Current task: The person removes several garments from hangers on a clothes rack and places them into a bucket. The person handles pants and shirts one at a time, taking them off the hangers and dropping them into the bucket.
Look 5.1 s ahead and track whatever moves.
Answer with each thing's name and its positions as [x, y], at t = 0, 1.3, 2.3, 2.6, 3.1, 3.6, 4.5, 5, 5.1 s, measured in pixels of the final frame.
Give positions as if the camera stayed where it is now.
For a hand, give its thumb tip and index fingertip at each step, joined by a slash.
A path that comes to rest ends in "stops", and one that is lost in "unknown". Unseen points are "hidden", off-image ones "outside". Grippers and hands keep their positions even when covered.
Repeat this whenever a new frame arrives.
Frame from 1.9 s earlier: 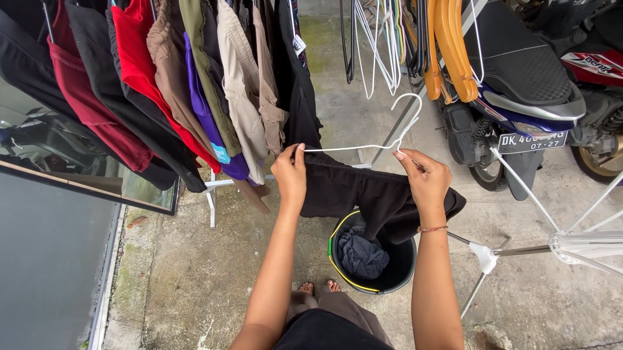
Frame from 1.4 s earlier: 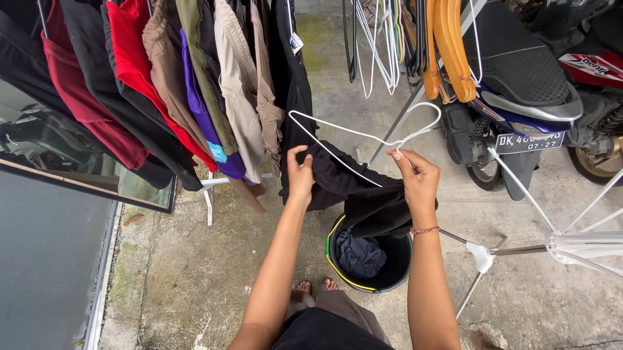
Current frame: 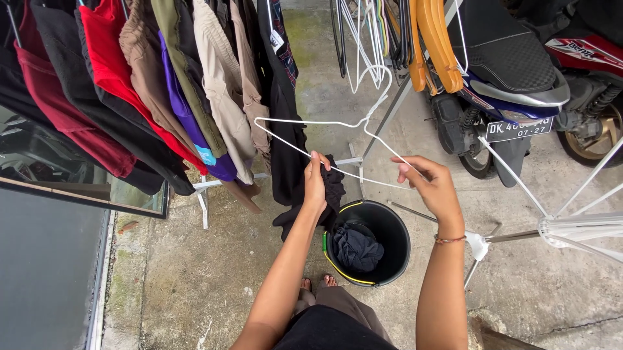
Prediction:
black pants: [326, 196] [369, 219] [374, 245] [364, 248] [352, 242] stops
white wire hanger: [349, 148] [366, 214] [364, 227] [363, 233] [368, 230] [350, 187] [310, 36] [304, 21] [303, 22]
left hand: [310, 151]/[326, 170] [358, 161]/[378, 175] [364, 192]/[373, 200] [362, 200]/[371, 208] [365, 193]/[375, 202] [347, 182]/[348, 196] [319, 90]/[307, 76] [317, 80]/[304, 65] [317, 81]/[304, 67]
right hand: [401, 166]/[393, 160] [385, 196]/[387, 183] [382, 241]/[389, 237] [361, 253]/[380, 249] [397, 247]/[395, 237] [374, 233]/[366, 215] [312, 30]/[303, 20] [311, 17]/[301, 8] [310, 19]/[300, 11]

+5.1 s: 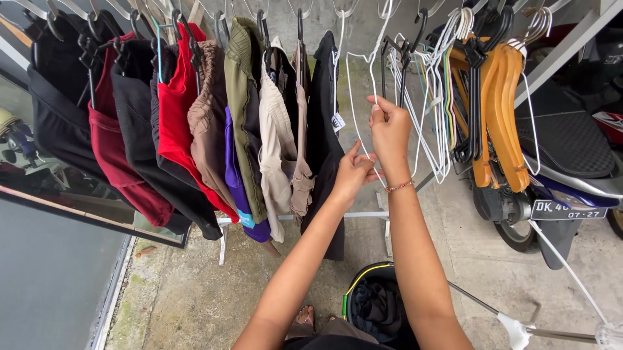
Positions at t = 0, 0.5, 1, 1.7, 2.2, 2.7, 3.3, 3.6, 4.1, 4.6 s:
black garment with plaid lining: [326, 139] [326, 139] [326, 139] [326, 139] [324, 133] [326, 133] [328, 134] [329, 140] [331, 185] [337, 251]
white wire hanger: [336, 74] [336, 74] [336, 74] [336, 74] [334, 81] [338, 83] [343, 82] [343, 93] [340, 148] [358, 202]
left hand: [371, 162]/[357, 143] [383, 167]/[385, 155] [379, 172]/[385, 169] [372, 173]/[377, 163] [320, 173]/[322, 155] [319, 173]/[321, 154] [320, 171]/[327, 151] [323, 175]/[330, 158] [345, 214]/[343, 201] [344, 265]/[356, 249]
right hand: [377, 108]/[367, 98] [374, 105]/[364, 98] [377, 117]/[376, 102] [374, 132]/[370, 115] [326, 156]/[344, 133] [331, 149]/[334, 148] [335, 145]/[334, 139] [337, 168]/[335, 161] [336, 238]/[340, 225] [398, 245]/[391, 237]

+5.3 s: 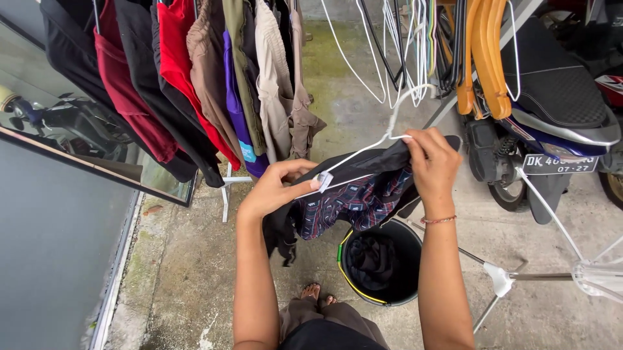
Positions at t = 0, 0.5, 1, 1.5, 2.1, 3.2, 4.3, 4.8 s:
black garment with plaid lining: [350, 194] [358, 202] [357, 206] [352, 201] [351, 197] [355, 193] [402, 200] [419, 194]
white wire hanger: [375, 157] [398, 161] [393, 153] [355, 144] [320, 128] [321, 135] [374, 154] [371, 159]
left hand: [319, 181]/[325, 166] [292, 174]/[304, 177] [303, 156]/[298, 166] [335, 159]/[356, 170] [296, 148]/[315, 165] [315, 129]/[338, 148] [351, 168]/[359, 175] [341, 169]/[344, 162]
right hand: [406, 134]/[402, 134] [442, 138]/[437, 140] [435, 137]/[431, 140] [395, 136]/[388, 136] [410, 156]/[405, 148] [374, 201]/[369, 188] [396, 204]/[428, 174] [418, 200]/[443, 179]

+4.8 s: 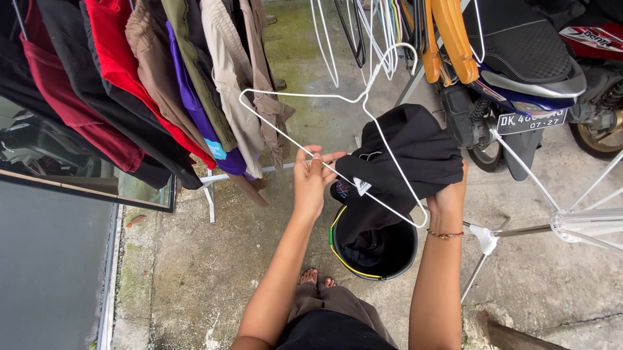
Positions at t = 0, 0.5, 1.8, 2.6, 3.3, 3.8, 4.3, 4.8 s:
black garment with plaid lining: [399, 170] [412, 195] [401, 230] [357, 248] [359, 245] stops
white wire hanger: [346, 141] [361, 148] [346, 205] [340, 210] [336, 214] [339, 214] [349, 196] [311, 166]
left hand: [317, 155]/[319, 148] [328, 160]/[320, 139] [353, 195]/[360, 191] [345, 203]/[351, 200] [340, 208]/[346, 205] [343, 209]/[348, 206] [345, 193]/[353, 187] [323, 188]/[327, 176]
right hand: [399, 176]/[421, 152] [429, 196]/[445, 183] [428, 230]/[428, 224] [360, 251]/[375, 239] [351, 260]/[351, 259] [377, 241]/[378, 237] [347, 239]/[354, 234] [329, 214]/[328, 217]

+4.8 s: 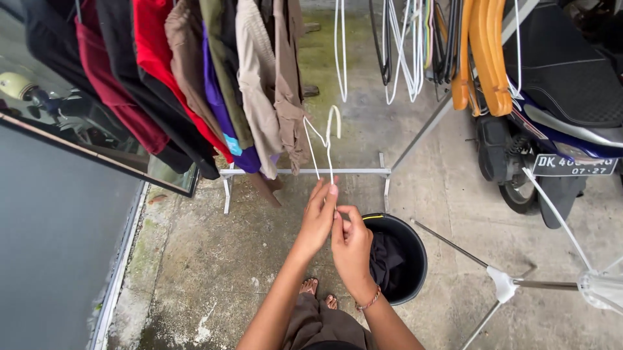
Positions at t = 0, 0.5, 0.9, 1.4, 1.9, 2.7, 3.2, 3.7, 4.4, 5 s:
white wire hanger: [322, 160] [362, 168] [386, 161] [351, 108] [331, 30] [333, 38] stops
beige sleeveless top: [289, 92] [289, 92] [289, 92] [289, 92] [289, 92] [289, 92] [296, 45] [302, 66] [298, 99] [281, 172]
black plastic hanger: hidden hidden outside outside outside outside outside outside [278, 20] [265, 114]
left hand: [334, 188]/[341, 178] [310, 171]/[329, 174] [342, 117]/[347, 126] [326, 73]/[331, 46] [309, 31]/[314, 1] [278, 50]/[284, 37] [267, 72]/[270, 53] [273, 59]/[277, 41] [285, 75]/[282, 64] [225, 159]/[229, 146]
right hand: [336, 216]/[335, 220] [365, 149]/[385, 117] [411, 161]/[397, 149] [346, 99]/[340, 85] [318, 26]/[315, 9] [311, 31]/[313, 6] [282, 50]/[287, 39] [289, 19]/[291, 13] [271, 102]/[278, 94] [313, 132]/[313, 110]

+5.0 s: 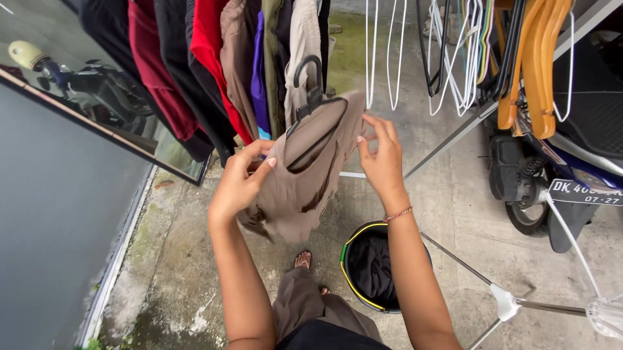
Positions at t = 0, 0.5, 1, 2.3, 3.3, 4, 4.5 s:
beige sleeveless top: [307, 173] [342, 196] [407, 187] [379, 193] [387, 190] [376, 181] [379, 179]
black plastic hanger: [313, 117] [356, 148] [404, 148] [371, 141] [358, 128] [369, 119] [372, 125]
left hand: [271, 158]/[276, 145] [308, 154]/[315, 139] [331, 142]/[319, 122] [358, 158]/[365, 149] [341, 143]/[350, 148] [356, 136]/[366, 140] [362, 140]/[373, 143]
right hand: [360, 139]/[362, 117] [394, 148]/[398, 150] [445, 160]/[450, 159] [410, 145]/[402, 134] [456, 159]/[448, 148] [386, 182]/[393, 166] [382, 184]/[408, 158]

